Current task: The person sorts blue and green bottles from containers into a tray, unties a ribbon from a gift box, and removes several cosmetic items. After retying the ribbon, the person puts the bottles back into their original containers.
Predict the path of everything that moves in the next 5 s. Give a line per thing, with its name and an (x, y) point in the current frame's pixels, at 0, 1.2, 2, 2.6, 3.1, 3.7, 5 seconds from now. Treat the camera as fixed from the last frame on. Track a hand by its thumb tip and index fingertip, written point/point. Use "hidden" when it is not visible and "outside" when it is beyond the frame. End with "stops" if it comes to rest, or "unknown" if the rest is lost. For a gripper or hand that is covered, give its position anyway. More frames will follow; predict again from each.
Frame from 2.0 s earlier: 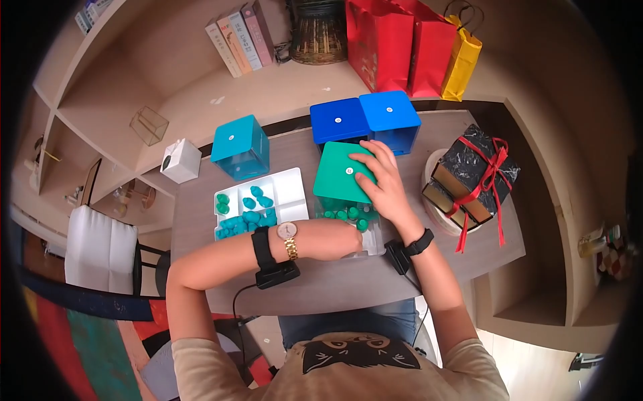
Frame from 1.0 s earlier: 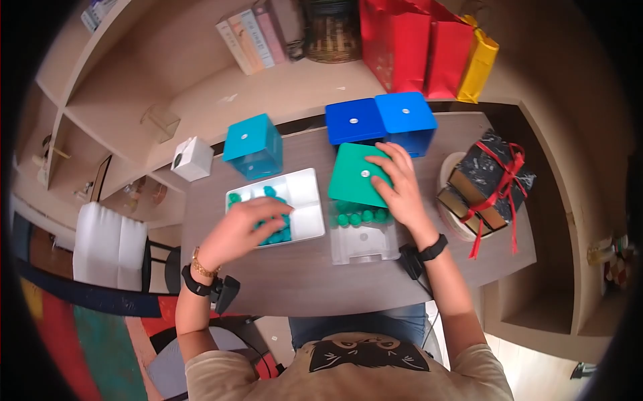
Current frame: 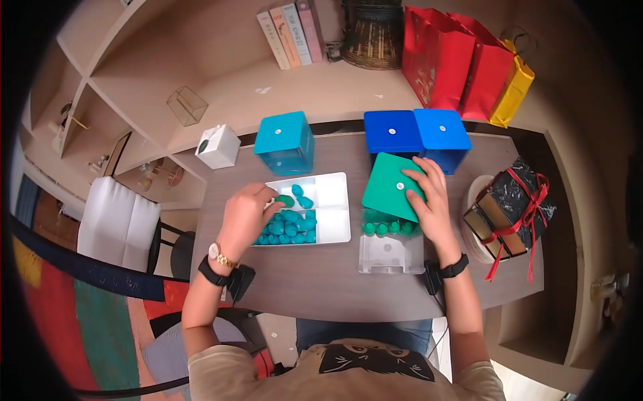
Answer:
green storage box: (393, 191) (393, 191) (393, 191) (394, 191) (392, 190) (392, 192) (389, 210)
small green bottle: (285, 202) hidden (370, 241) (370, 241) (370, 241) (370, 241) hidden
small green bottle: (261, 193) (261, 193) (262, 194) (362, 229) (376, 235) (390, 241) hidden
left hand: (280, 207)/(274, 202) (373, 244)/(372, 243) (255, 193)/(257, 188) (351, 236)/(351, 224) (382, 241)/(386, 237) (373, 285)/(371, 262) (364, 245)/(368, 229)

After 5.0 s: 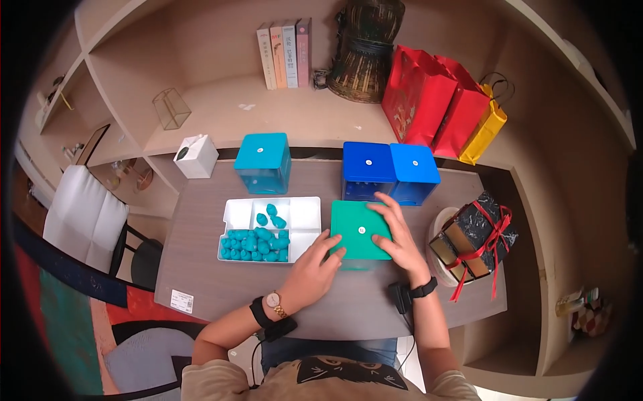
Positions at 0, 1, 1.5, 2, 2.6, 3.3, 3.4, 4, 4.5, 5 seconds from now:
green storage box: (361, 235) (325, 232) (313, 190) (313, 173) stops
turquoise storage box: (263, 162) (263, 162) (263, 162) (263, 162) (240, 162) (344, 235) (351, 236) (365, 234) (367, 235) (360, 232)
left hand: (337, 266)/(342, 250) (278, 281)/(269, 278) (211, 265)/(192, 249) (214, 270)/(190, 250) (224, 282)/(191, 249) (252, 272)/(224, 240) (252, 270)/(225, 239) (340, 282)/(335, 251) (342, 283)/(337, 249) (341, 295)/(330, 250)
right hand: (373, 239)/(373, 206) (334, 265)/(338, 213) (325, 217)/(328, 176) (275, 192)/(269, 138) (247, 175)/(227, 134) (362, 266)/(340, 207) (369, 266)/(348, 209) (383, 262)/(399, 225) (383, 275)/(397, 245) (375, 293)/(398, 245)

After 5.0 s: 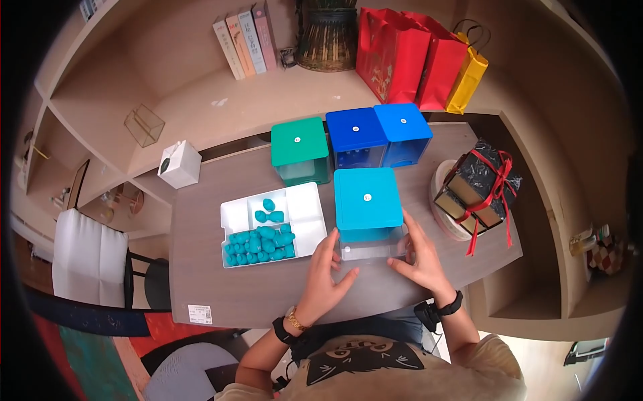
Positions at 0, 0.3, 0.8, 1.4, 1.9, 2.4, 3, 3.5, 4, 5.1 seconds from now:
clear drawer of the turquoise box: (372, 244) (370, 259) (365, 280) (367, 274) stops
small turquoise bottle: (276, 217) (276, 217) (276, 217) (276, 217) (279, 217) (351, 249) (371, 253) (382, 255) (376, 250) (376, 250)
small turquoise bottle: (268, 205) (268, 205) (268, 205) (268, 205) (268, 205) (268, 205) (268, 205) (268, 205) (268, 205) (328, 243)
left hand: (355, 271)/(334, 228) (357, 285)/(331, 232) (351, 315)/(340, 262) (311, 280)/(305, 246) (275, 217)/(280, 209) (342, 257)/(353, 241) (374, 269)/(380, 260) (365, 273)/(361, 273) (316, 229)/(324, 222) (330, 233)/(309, 232)
right hand: (390, 262)/(403, 208) (390, 282)/(402, 217) (387, 315)/(388, 260) (390, 222)/(388, 198) (409, 215)/(419, 187) (401, 250)/(397, 230) (394, 264)/(394, 238) (395, 263)/(392, 236) (396, 262)/(393, 237) (390, 254)/(387, 230)

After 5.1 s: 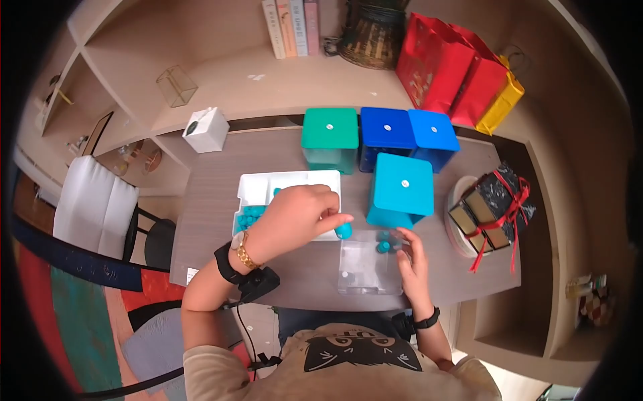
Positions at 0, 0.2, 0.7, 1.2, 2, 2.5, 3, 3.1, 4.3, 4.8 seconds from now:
small turquoise bottle: (344, 231) (350, 235) (363, 244) (373, 250) stops
small turquoise bottle: (277, 191) (277, 191) (277, 191) (277, 191) (277, 191) (278, 194) (355, 235) (367, 250) (360, 247) (360, 247)
left hand: (348, 221)/(327, 216) (376, 251)/(360, 243) (365, 256)/(365, 252) (353, 262)/(351, 260) (288, 194)/(293, 186) (273, 193)/(275, 185) (340, 240)/(340, 233) (349, 251)/(350, 246) (291, 216)/(291, 210) (275, 210)/(278, 200)

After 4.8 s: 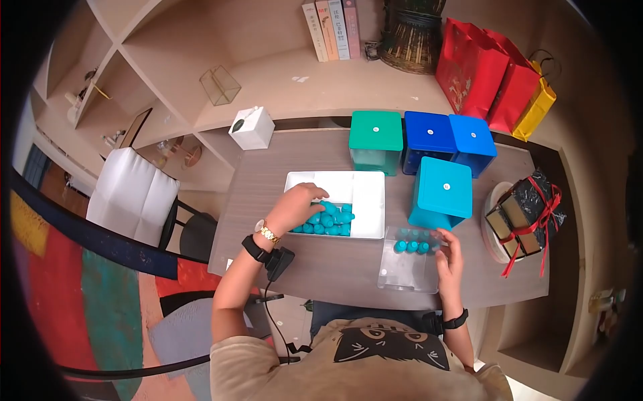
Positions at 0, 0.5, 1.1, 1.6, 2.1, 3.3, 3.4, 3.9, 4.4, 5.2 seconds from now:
left hand: (321, 207)/(324, 197) (350, 210)/(349, 205) (400, 253)/(405, 249) (391, 254)/(392, 254) (390, 254)/(391, 255) (391, 251)/(394, 251) (392, 251)/(398, 248) (414, 253)/(423, 244) (419, 254)/(415, 254) (397, 257)/(400, 254)

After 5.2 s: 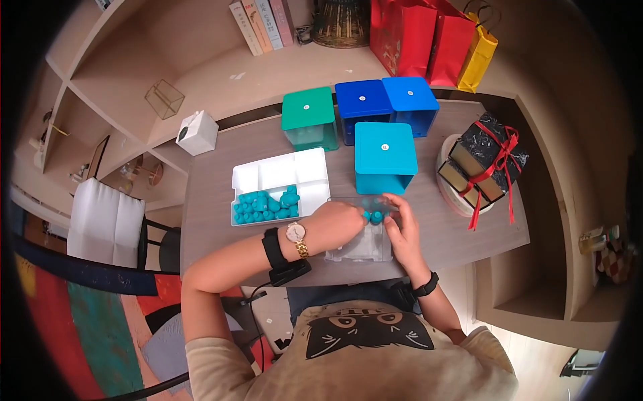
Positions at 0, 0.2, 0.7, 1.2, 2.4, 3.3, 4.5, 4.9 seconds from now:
small turquoise bottle: hidden hidden hidden hidden (344, 197) (344, 217) (325, 210) hidden
left hand: (349, 229)/(352, 225) (349, 229)/(353, 224) (298, 213)/(303, 203) (263, 212)/(260, 201) (338, 192)/(353, 178) (325, 199)/(334, 182) (278, 202)/(280, 195) (268, 209)/(272, 194)
right hand: (385, 219)/(385, 196) (385, 220)/(385, 196) (385, 219)/(384, 195) (396, 211)/(397, 191) (358, 194)/(350, 176) (351, 220)/(354, 216) (336, 205)/(337, 198) (324, 214)/(326, 205)

